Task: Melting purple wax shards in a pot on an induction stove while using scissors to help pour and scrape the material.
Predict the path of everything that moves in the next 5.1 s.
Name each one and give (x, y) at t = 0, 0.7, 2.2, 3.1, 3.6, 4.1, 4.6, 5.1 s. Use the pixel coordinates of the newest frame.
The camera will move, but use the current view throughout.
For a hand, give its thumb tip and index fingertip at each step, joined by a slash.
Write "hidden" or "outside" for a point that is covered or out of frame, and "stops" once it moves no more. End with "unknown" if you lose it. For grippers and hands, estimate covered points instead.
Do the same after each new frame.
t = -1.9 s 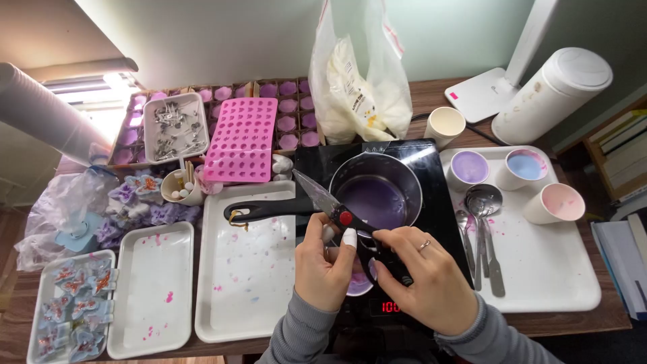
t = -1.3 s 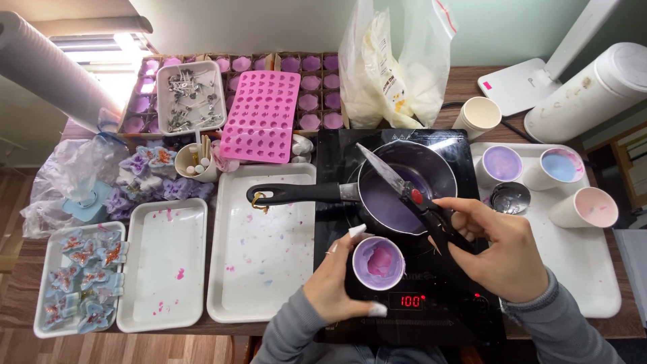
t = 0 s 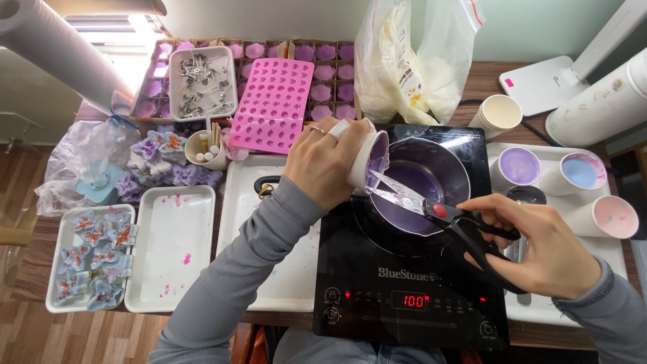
black scissors with red pivot: (442, 212) (442, 206) (443, 204) (456, 198) (467, 196) (470, 178) (465, 178) (463, 177)
paper cup with purple and magenta wax: (364, 159) (368, 158) (385, 173) (386, 164) (389, 158) (386, 151) (384, 158) (384, 164)
left hand: (366, 163)/(367, 124) (368, 161)/(371, 124) (387, 182)/(398, 144) (386, 182)/(396, 138) (392, 177)/(397, 134) (384, 179)/(395, 125) (386, 182)/(396, 136) (382, 186)/(397, 142)
right hand: (473, 255)/(463, 212) (473, 249)/(464, 204) (479, 234)/(458, 193) (503, 223)/(484, 188) (511, 220)/(507, 184) (517, 207)/(516, 164) (513, 209)/(512, 164) (519, 206)/(510, 162)

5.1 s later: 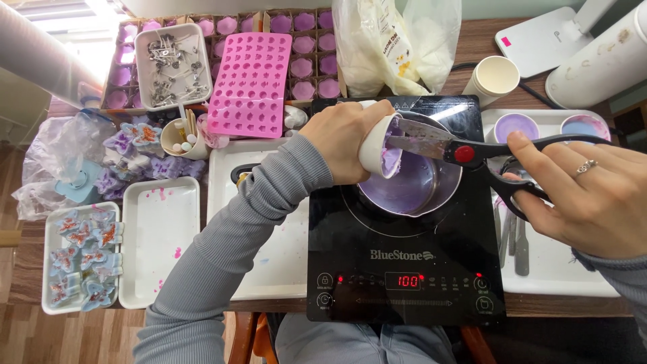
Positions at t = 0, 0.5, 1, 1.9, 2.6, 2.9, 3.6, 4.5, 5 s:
black scissors with red pivot: (464, 154) (464, 144) (467, 153) (474, 174) (470, 163) (471, 161) (466, 163) (451, 162) (459, 170)
paper cup with purple and magenta wax: (378, 143) (382, 137) (383, 135) (383, 125) (382, 133) (383, 133) (377, 145) (385, 134) (382, 127)
left hand: (376, 167)/(391, 117) (379, 161)/(391, 118) (371, 155)/(381, 112) (371, 130)/(394, 92) (385, 153)/(387, 99) (384, 156)/(385, 100) (376, 162)/(387, 113) (384, 154)/(395, 107) (369, 113)/(385, 96)
right hand: (526, 183)/(517, 135) (519, 175)/(517, 130) (513, 181)/(510, 143) (517, 204)/(514, 168) (517, 202)/(521, 154) (515, 200)/(525, 152) (516, 201)/(514, 151) (505, 191)/(498, 149) (512, 195)/(504, 160)

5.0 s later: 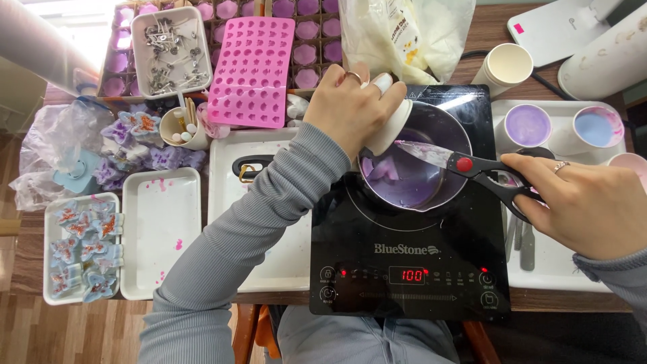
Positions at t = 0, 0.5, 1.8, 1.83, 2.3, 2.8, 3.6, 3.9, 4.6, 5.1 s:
black scissors with red pivot: (464, 165) (488, 163) (451, 170) (452, 170) (462, 172) (463, 163) (463, 160) (461, 160) (471, 158) (481, 155)
paper cup with purple and magenta wax: (385, 121) (372, 119) (384, 115) (384, 115) (381, 117) (387, 118) (392, 110) (397, 114) (402, 120) (392, 113)
left hand: (372, 107)/(388, 89) (363, 140)/(366, 86) (379, 144)/(389, 69) (382, 145)/(389, 70) (383, 134)/(394, 80) (385, 117)/(402, 82) (371, 118)/(402, 73) (369, 107)/(403, 80) (404, 100)/(414, 93) (380, 121)/(410, 82)
right hand: (520, 191)/(512, 155) (535, 196)/(529, 156) (475, 218)/(481, 179) (474, 217)/(481, 177) (490, 211)/(499, 165) (501, 194)/(497, 153) (516, 189)/(505, 150) (504, 187)/(501, 152) (504, 185)/(511, 152) (523, 182)/(525, 137)

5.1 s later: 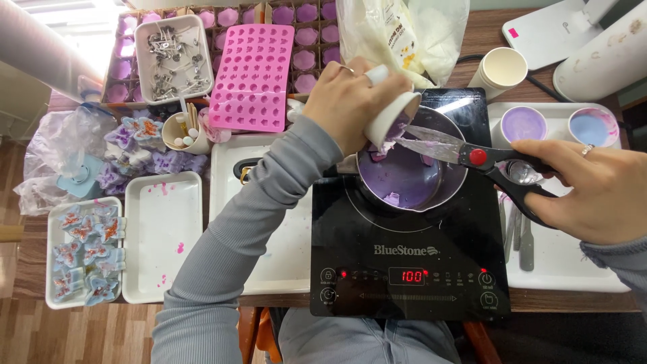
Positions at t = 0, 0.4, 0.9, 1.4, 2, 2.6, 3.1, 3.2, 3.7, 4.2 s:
black scissors with red pivot: (478, 157) (472, 157) (468, 151) (466, 151) (471, 149) (485, 152) (487, 144) (488, 145) (476, 148) (464, 151)
paper cup with purple and magenta wax: (390, 116) (392, 118) (397, 117) (399, 119) (399, 115) (391, 108) (394, 117) (397, 119) (405, 128) (400, 114)
left hand: (379, 124)/(407, 86) (394, 142)/(410, 86) (398, 152)/(413, 90) (399, 155)/(412, 92) (388, 134)/(408, 88) (363, 116)/(392, 58) (391, 105)/(414, 85) (395, 107)/(415, 85) (404, 115)/(424, 102) (395, 90)/(412, 79)
right hand: (520, 183)/(520, 139) (514, 176)/(523, 137) (502, 166)/(523, 134) (502, 157)/(519, 127) (504, 161)/(521, 132) (525, 162)/(538, 137) (533, 175)/(535, 130) (532, 177)/(535, 132) (516, 180)/(527, 144) (519, 181)/(512, 149)

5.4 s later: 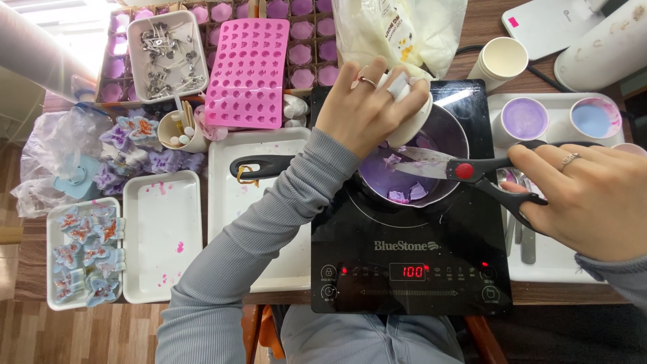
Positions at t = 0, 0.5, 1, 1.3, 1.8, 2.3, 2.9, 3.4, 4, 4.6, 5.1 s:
black scissors with red pivot: (465, 171) (476, 172) (501, 157) (486, 153) (463, 158) (455, 155) (448, 150) (460, 151) (465, 165) (480, 161) (486, 151)
paper cup with purple and magenta wax: (405, 111) (384, 105) (379, 114) (386, 121) (391, 127) (396, 129) (403, 133) (376, 112) (372, 115) (377, 105) (379, 122)
smooth magenta wax chunk: hidden hidden hidden hidden hidden hidden (406, 131) (407, 125) (414, 141) (416, 151) (416, 151)
left hand: (402, 91)/(416, 81) (372, 112)/(389, 66) (378, 121)/(372, 72) (390, 126)/(383, 82) (396, 132)/(392, 85) (392, 136)/(396, 88) (405, 143)/(408, 92) (372, 122)/(379, 71) (380, 134)/(372, 82) (373, 139)/(364, 70) (391, 138)/(381, 85)
right hand: (514, 188)/(519, 155) (516, 192)/(537, 171) (546, 189)/(548, 147) (530, 189)/(538, 133) (511, 194)/(518, 142) (503, 180)/(515, 152) (501, 165)/(507, 148) (497, 166)/(514, 151) (511, 189)/(515, 168) (521, 192)/(527, 162) (535, 182)/(533, 129)

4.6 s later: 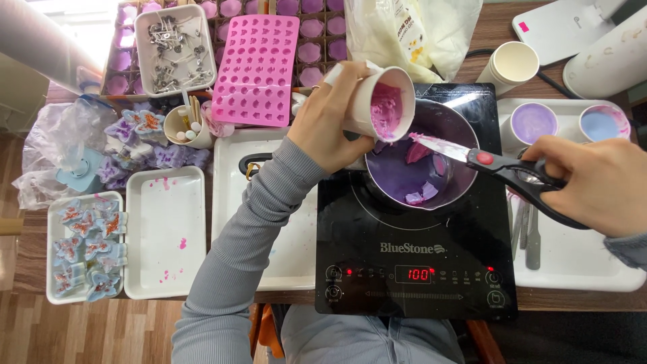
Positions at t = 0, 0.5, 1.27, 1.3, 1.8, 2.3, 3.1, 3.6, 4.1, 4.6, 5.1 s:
black scissors with red pivot: (484, 160) (491, 149) (461, 146) (460, 145) (455, 144) (450, 138) (495, 149) (491, 151) (484, 153) (472, 154) (474, 149)
paper cup with purple and magenta wax: (380, 103) (383, 121) (397, 130) (397, 130) (396, 130) (400, 125) (389, 103) (385, 94) (384, 95) stops
crumbly pink wax chunk: hidden hidden hidden hidden hidden (400, 142) (430, 133) (430, 146) (423, 150) (417, 162) (421, 159)
left hand: (377, 138)/(367, 69) (395, 137)/(384, 84) (396, 144)/(406, 93) (396, 144)/(406, 92) (397, 150)/(402, 91) (405, 142)/(408, 88) (367, 103)/(393, 63) (380, 129)/(374, 59) (383, 134)/(373, 56) (380, 134)/(372, 55) (377, 136)/(369, 54)
right hand: (526, 191)/(532, 161) (541, 181)/(539, 128) (511, 155)/(523, 124) (510, 155)/(522, 123) (500, 153)/(526, 140) (484, 149)/(508, 129) (541, 166)/(543, 139) (545, 156)/(557, 148) (545, 159)/(545, 139) (531, 149)/(519, 128) (534, 148)/(520, 124)

